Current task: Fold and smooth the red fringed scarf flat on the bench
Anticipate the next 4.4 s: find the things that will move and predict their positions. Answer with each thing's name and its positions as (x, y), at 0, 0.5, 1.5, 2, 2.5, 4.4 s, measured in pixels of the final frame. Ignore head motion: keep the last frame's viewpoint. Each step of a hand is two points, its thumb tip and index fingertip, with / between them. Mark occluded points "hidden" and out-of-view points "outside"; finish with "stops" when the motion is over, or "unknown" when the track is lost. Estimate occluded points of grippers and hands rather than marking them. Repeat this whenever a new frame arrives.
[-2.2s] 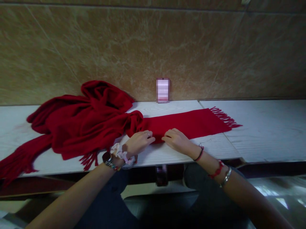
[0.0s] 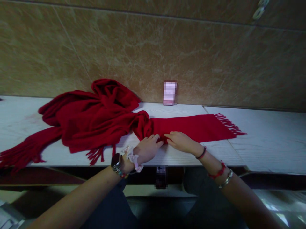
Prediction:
left hand: (155, 146)/(163, 142) (155, 148)/(162, 144) (152, 154)/(162, 143) (152, 148)/(159, 143) (153, 140)/(153, 138) unknown
right hand: (167, 140)/(164, 135) (167, 136)/(161, 136) (165, 132)/(156, 133) (163, 128)/(160, 119) (162, 140)/(159, 128) (163, 141)/(160, 128)

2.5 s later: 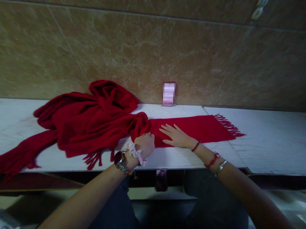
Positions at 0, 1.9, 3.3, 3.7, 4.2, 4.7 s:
right hand: (162, 142)/(159, 130) (163, 143)/(160, 130) (170, 146)/(168, 145) (171, 143)/(171, 146) (170, 148)/(168, 148) (172, 150)/(167, 150)

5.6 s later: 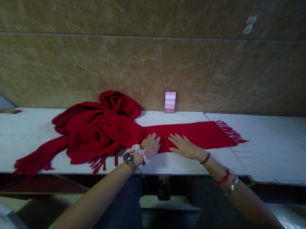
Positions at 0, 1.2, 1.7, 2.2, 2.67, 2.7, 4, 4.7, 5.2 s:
left hand: (159, 144)/(159, 140) (160, 143)/(157, 133) (161, 144)/(156, 133) (163, 144)/(162, 134) (173, 149)/(173, 142) (175, 149)/(173, 142) (198, 160)/(183, 146) (196, 155)/(182, 140) (193, 150)/(181, 137)
right hand: (169, 149)/(167, 138) (174, 133)/(172, 126) (171, 136)/(168, 130) (185, 136)/(184, 128) (179, 130)/(181, 128) (178, 128)/(180, 127) (176, 123)/(176, 123) (176, 123)/(176, 122) (179, 123)/(176, 124)

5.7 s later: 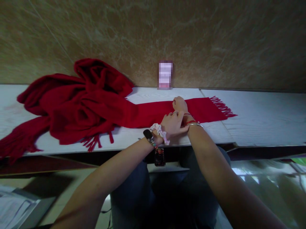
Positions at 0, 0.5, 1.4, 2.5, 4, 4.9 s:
left hand: (189, 125)/(180, 116) (188, 130)/(181, 117) (169, 117)/(162, 109) (158, 122)/(156, 113) (151, 121)/(155, 121) (151, 121)/(155, 121)
right hand: (174, 102)/(172, 102) (175, 102)/(172, 102) (171, 111)/(169, 105) (172, 124)/(167, 116) (175, 121)/(172, 123) (174, 121)/(172, 123)

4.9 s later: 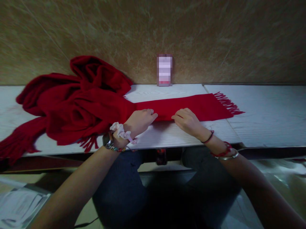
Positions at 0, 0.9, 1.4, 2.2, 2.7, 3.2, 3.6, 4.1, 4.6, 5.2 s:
left hand: (150, 120)/(154, 121) (152, 126)/(155, 126) (151, 127)/(155, 128) (152, 126)/(154, 126) (151, 129)/(156, 130) (159, 125)/(158, 121) (159, 125)/(154, 114) (158, 125)/(154, 113) (161, 120)/(158, 111) (162, 118)/(158, 110)
right hand: (174, 120)/(172, 122) (171, 126)/(169, 125) (169, 124)/(170, 126) (169, 123)/(169, 126) (172, 128)/(169, 129) (167, 123)/(166, 120) (174, 118)/(171, 111) (183, 117)/(179, 109) (168, 119)/(164, 110) (192, 105)/(191, 98)

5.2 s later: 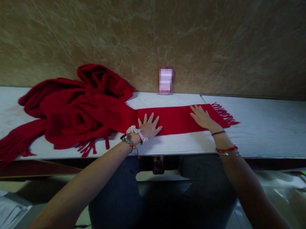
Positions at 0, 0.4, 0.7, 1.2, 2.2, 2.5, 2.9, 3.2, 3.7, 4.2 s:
left hand: (162, 125)/(159, 117) (163, 120)/(160, 112) (160, 120)/(157, 113) (151, 123)/(149, 115) (146, 130)/(149, 130) (145, 130)/(149, 130) (147, 131)/(151, 132) (145, 135)/(156, 133) (151, 131)/(154, 130) (148, 132)/(158, 127)
right hand: (191, 114)/(190, 107) (169, 121)/(167, 114) (171, 122)/(169, 114) (176, 119)/(173, 113) (161, 132)/(161, 133) (161, 130)/(161, 132) (163, 134)/(161, 135) (165, 135)/(162, 136) (165, 133)/(162, 132) (164, 126)/(160, 124)

